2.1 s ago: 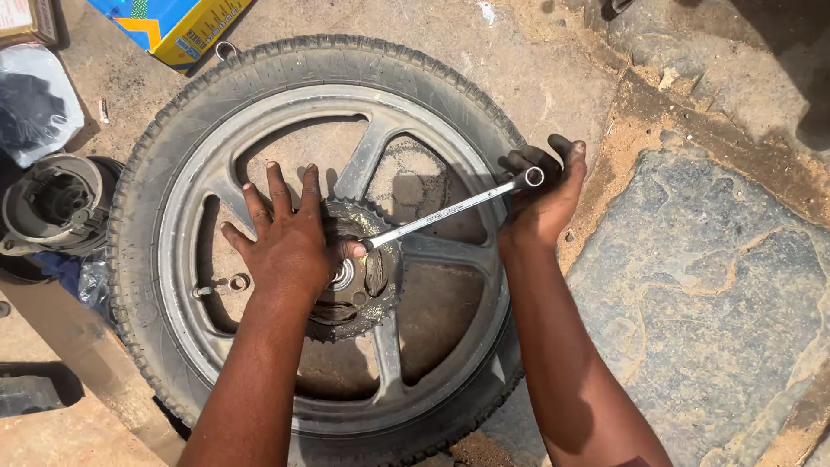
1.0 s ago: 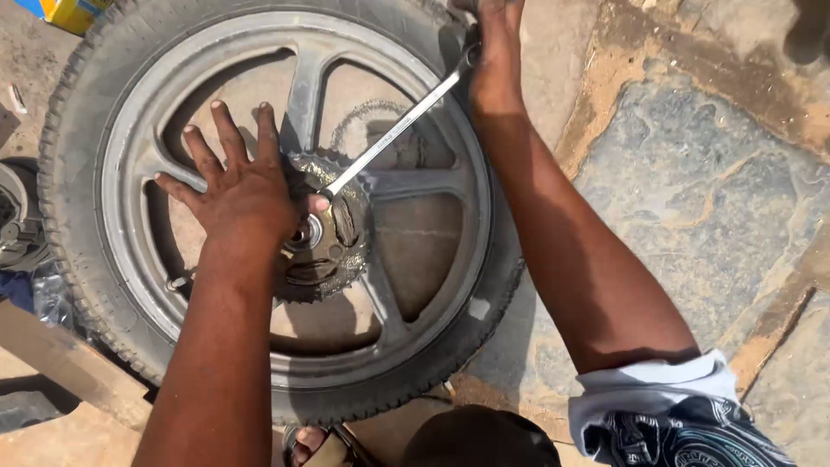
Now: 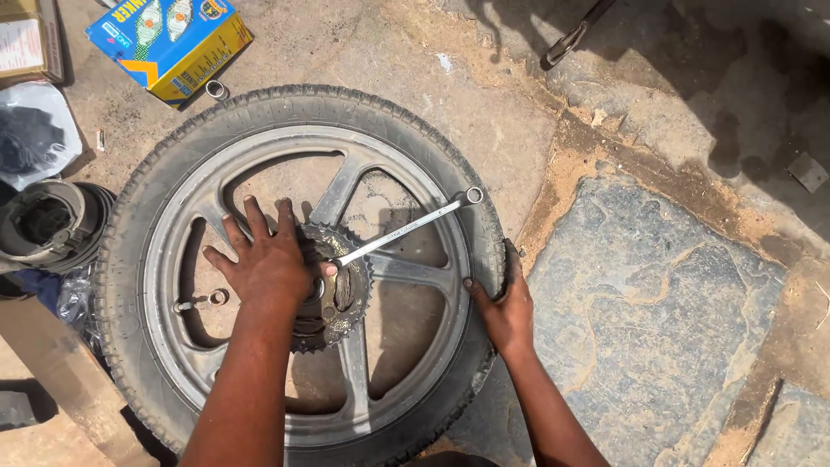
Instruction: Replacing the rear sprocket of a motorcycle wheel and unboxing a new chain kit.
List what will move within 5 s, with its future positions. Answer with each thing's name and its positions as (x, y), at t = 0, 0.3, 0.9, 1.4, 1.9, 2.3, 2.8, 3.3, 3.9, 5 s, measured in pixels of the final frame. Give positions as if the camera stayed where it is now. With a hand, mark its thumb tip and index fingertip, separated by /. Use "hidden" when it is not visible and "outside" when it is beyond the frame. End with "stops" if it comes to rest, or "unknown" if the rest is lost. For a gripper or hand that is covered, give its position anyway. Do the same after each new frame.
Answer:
silver double-ended ring spanner: (405, 230) (402, 236) (408, 204) (386, 216) (394, 206) (420, 259) (401, 249) (268, 232) (326, 201) (417, 349)
motorcycle wheel with tyre and sprocket: (302, 280) (298, 282) (315, 270) (312, 299) (307, 281) (315, 310) (310, 319) (327, 323) (327, 293) (327, 293)
left hand: (334, 272)/(282, 197) (325, 280)/(292, 194) (340, 260)/(309, 173) (332, 277)/(302, 182) (336, 275)/(306, 197) (340, 297)/(331, 214) (345, 309)/(320, 218) (348, 327)/(280, 263) (295, 333)/(276, 312) (327, 329)/(307, 316)
right hand: (469, 281)/(514, 239) (573, 199)/(572, 170) (541, 148)/(559, 115) (482, 162)/(510, 123) (450, 248)/(497, 193) (502, 300)/(552, 259) (528, 156)/(545, 123) (242, 224)/(250, 167) (300, 214)/(309, 214) (495, 351)/(469, 345)

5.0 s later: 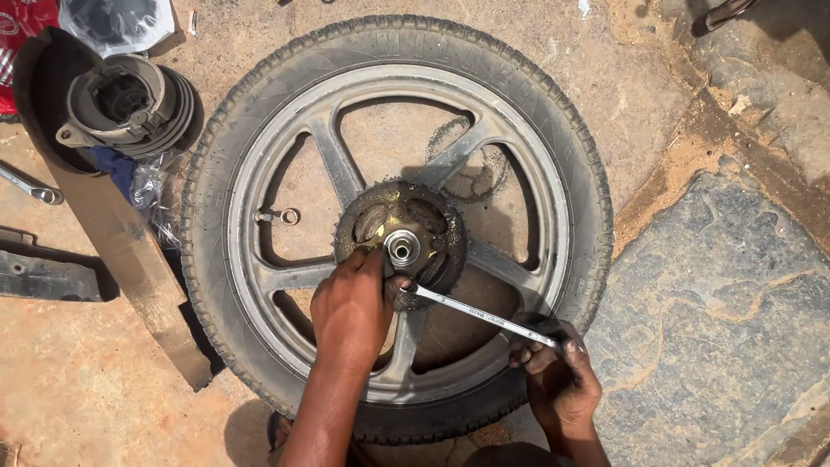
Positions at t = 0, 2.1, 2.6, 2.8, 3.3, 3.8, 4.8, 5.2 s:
silver double-ended ring spanner: (485, 317) (517, 218) (512, 234) (510, 228) (508, 269) (521, 270) (509, 262) (500, 248)
motorcycle wheel with tyre and sprocket: (398, 239) (391, 195) (392, 211) (394, 205) (401, 229) (397, 219) (384, 214) (384, 214)
left hand: (401, 279)/(380, 261) (414, 286)/(393, 271) (419, 257)/(388, 256) (415, 252)/(387, 253) (411, 261)/(385, 273) (404, 279)/(381, 274) (388, 314)/(407, 276) (390, 300)/(407, 277)
right hand: (569, 336)/(536, 322) (658, 260)/(672, 221) (485, 321)/(494, 310) (471, 327)/(482, 322) (457, 356)/(470, 347) (465, 337)/(471, 334) (662, 231)/(619, 226) (668, 229)/(631, 215)

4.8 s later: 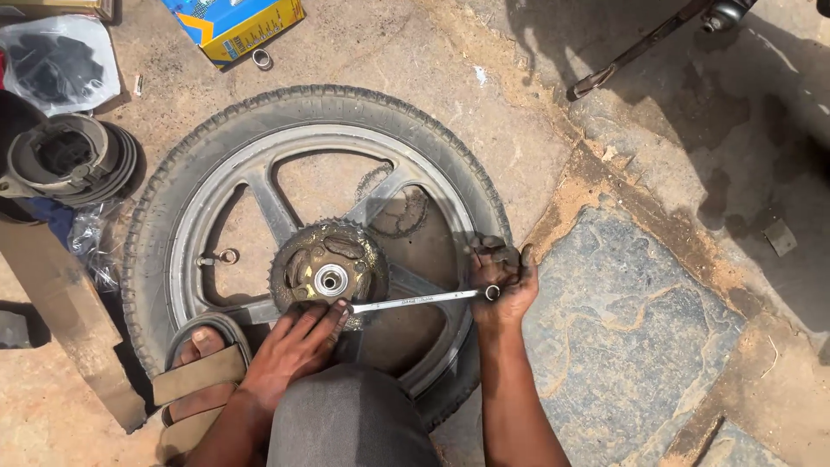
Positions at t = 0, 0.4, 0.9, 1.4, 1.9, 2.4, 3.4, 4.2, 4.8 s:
silver double-ended ring spanner: (419, 301) (410, 290) (411, 290) (402, 278) (360, 236) (302, 227) (418, 312) (531, 410) outside
motorcycle wheel with tyre and sprocket: (326, 272) (326, 272) (326, 272) (326, 272) (326, 272) (326, 272) (326, 272) (326, 272) (296, 285)
left hand: (321, 358)/(337, 322) (320, 345)/(334, 322) (328, 345)/(329, 327) (323, 345)/(331, 311) (327, 333)/(328, 304) (332, 341)/(316, 303) outside/(22, 437) outside (281, 264)/(285, 225)
right hand: (541, 265)/(508, 263) (546, 263)/(517, 253) (547, 259)/(521, 247) (527, 227)/(499, 210) (400, 242)/(390, 211) (337, 205)/(308, 198) (395, 302)/(399, 277) unknown

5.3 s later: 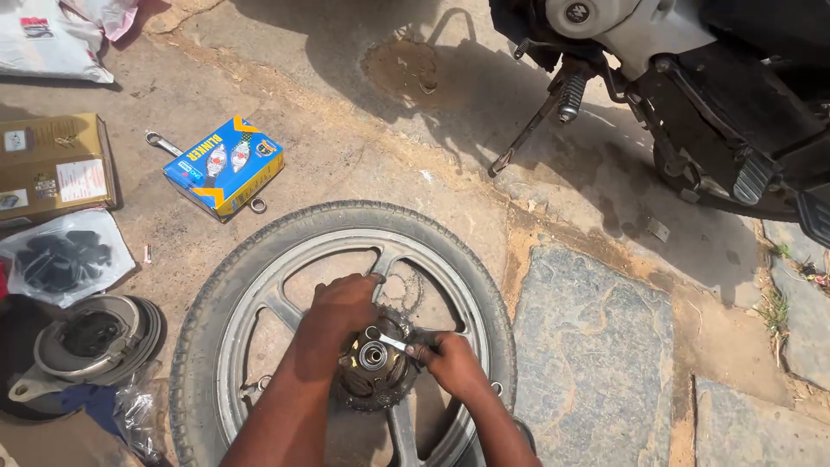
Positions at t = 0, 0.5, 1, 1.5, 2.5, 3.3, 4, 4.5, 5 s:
silver double-ended ring spanner: (432, 358) (431, 353) (430, 345) (431, 348) (434, 317) (439, 260) (419, 295) (399, 318) (394, 299)
motorcycle wheel with tyre and sprocket: (361, 354) (366, 358) (368, 352) (368, 352) (389, 338) (401, 292) (390, 325) (375, 352) (382, 334)
left hand: (370, 310)/(377, 286) (370, 323)/(366, 282) (377, 326)/(374, 276) (377, 328)/(375, 289) (380, 327)/(383, 275) (374, 316)/(381, 251) (368, 323)/(366, 264) (355, 343)/(353, 282) (356, 345)/(346, 285)
right hand: (412, 348)/(419, 351) (409, 344)/(415, 346) (424, 344)/(434, 346) (487, 322)/(476, 339) (589, 342)/(563, 324) (541, 227)/(552, 220) (547, 269)/(529, 257) (537, 249)/(506, 240) (549, 245)/(527, 238)

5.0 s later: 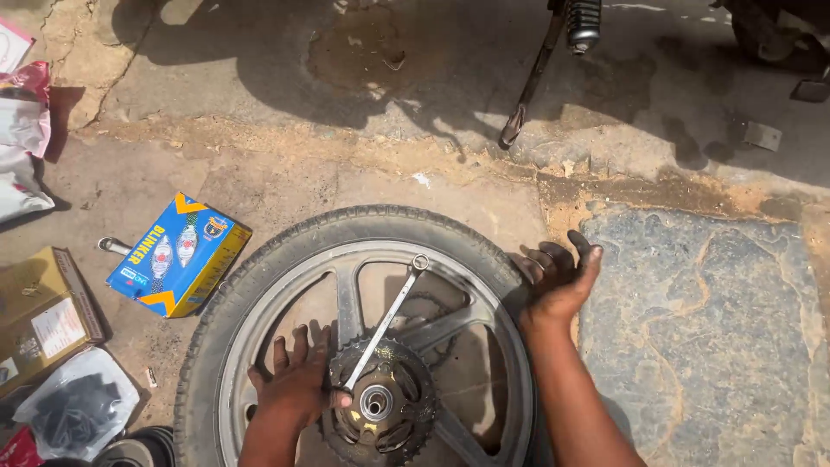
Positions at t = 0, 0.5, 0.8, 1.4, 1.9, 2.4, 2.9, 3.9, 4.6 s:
silver double-ended ring spanner: (384, 327) (354, 332) (343, 276) (266, 397) (236, 406) (327, 434) (363, 429) (427, 411) (431, 394)
motorcycle wheel with tyre and sprocket: (368, 394) (352, 409) (363, 357) (363, 378) stops
left hand: (346, 403)/(324, 324) (341, 408)/(307, 328) (334, 394)/(310, 311) (329, 385)/(291, 342) (222, 439)/(202, 444) (344, 387)/(330, 344) (347, 369)/(323, 349) (355, 392)/(332, 370) (351, 396)/(313, 366)
right hand: (571, 230)/(540, 216) (468, 190)/(448, 180) (352, 177)/(358, 168) (139, 411)/(154, 324) (223, 426)/(222, 417) outside outside (487, 410)/(482, 407) outside/(582, 427)

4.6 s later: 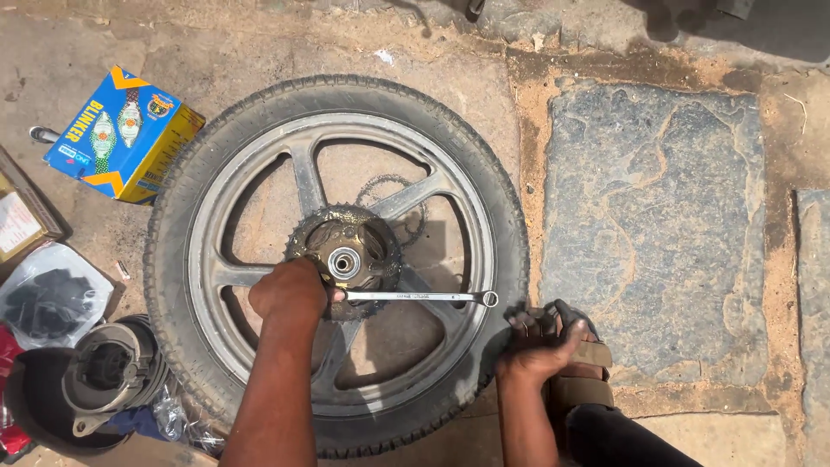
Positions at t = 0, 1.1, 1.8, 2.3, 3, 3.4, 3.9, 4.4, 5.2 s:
silver double-ended ring spanner: (414, 296) (412, 311) (419, 269) (411, 263) (380, 218) (355, 179) (352, 171) (368, 221) (353, 200)
motorcycle wheel with tyre and sprocket: (340, 263) (332, 288) (333, 258) (321, 269) (270, 236) (259, 197) (252, 236) stops
left hand: (340, 308)/(301, 290) (337, 322)/(318, 306) (355, 296)/(333, 281) (349, 302)/(331, 298) (321, 258)/(303, 266) (295, 233)/(277, 228) (311, 250)/(294, 249) (310, 273)/(286, 276) (315, 263)/(292, 271)
right hand: (586, 319)/(555, 298) (573, 314)/(567, 291) (567, 255)/(582, 227) (579, 217)/(583, 183) (524, 163)/(504, 151) (476, 3)/(466, 4) (385, 41)/(374, 55) (392, 179)/(369, 181) (385, 145)/(375, 143)

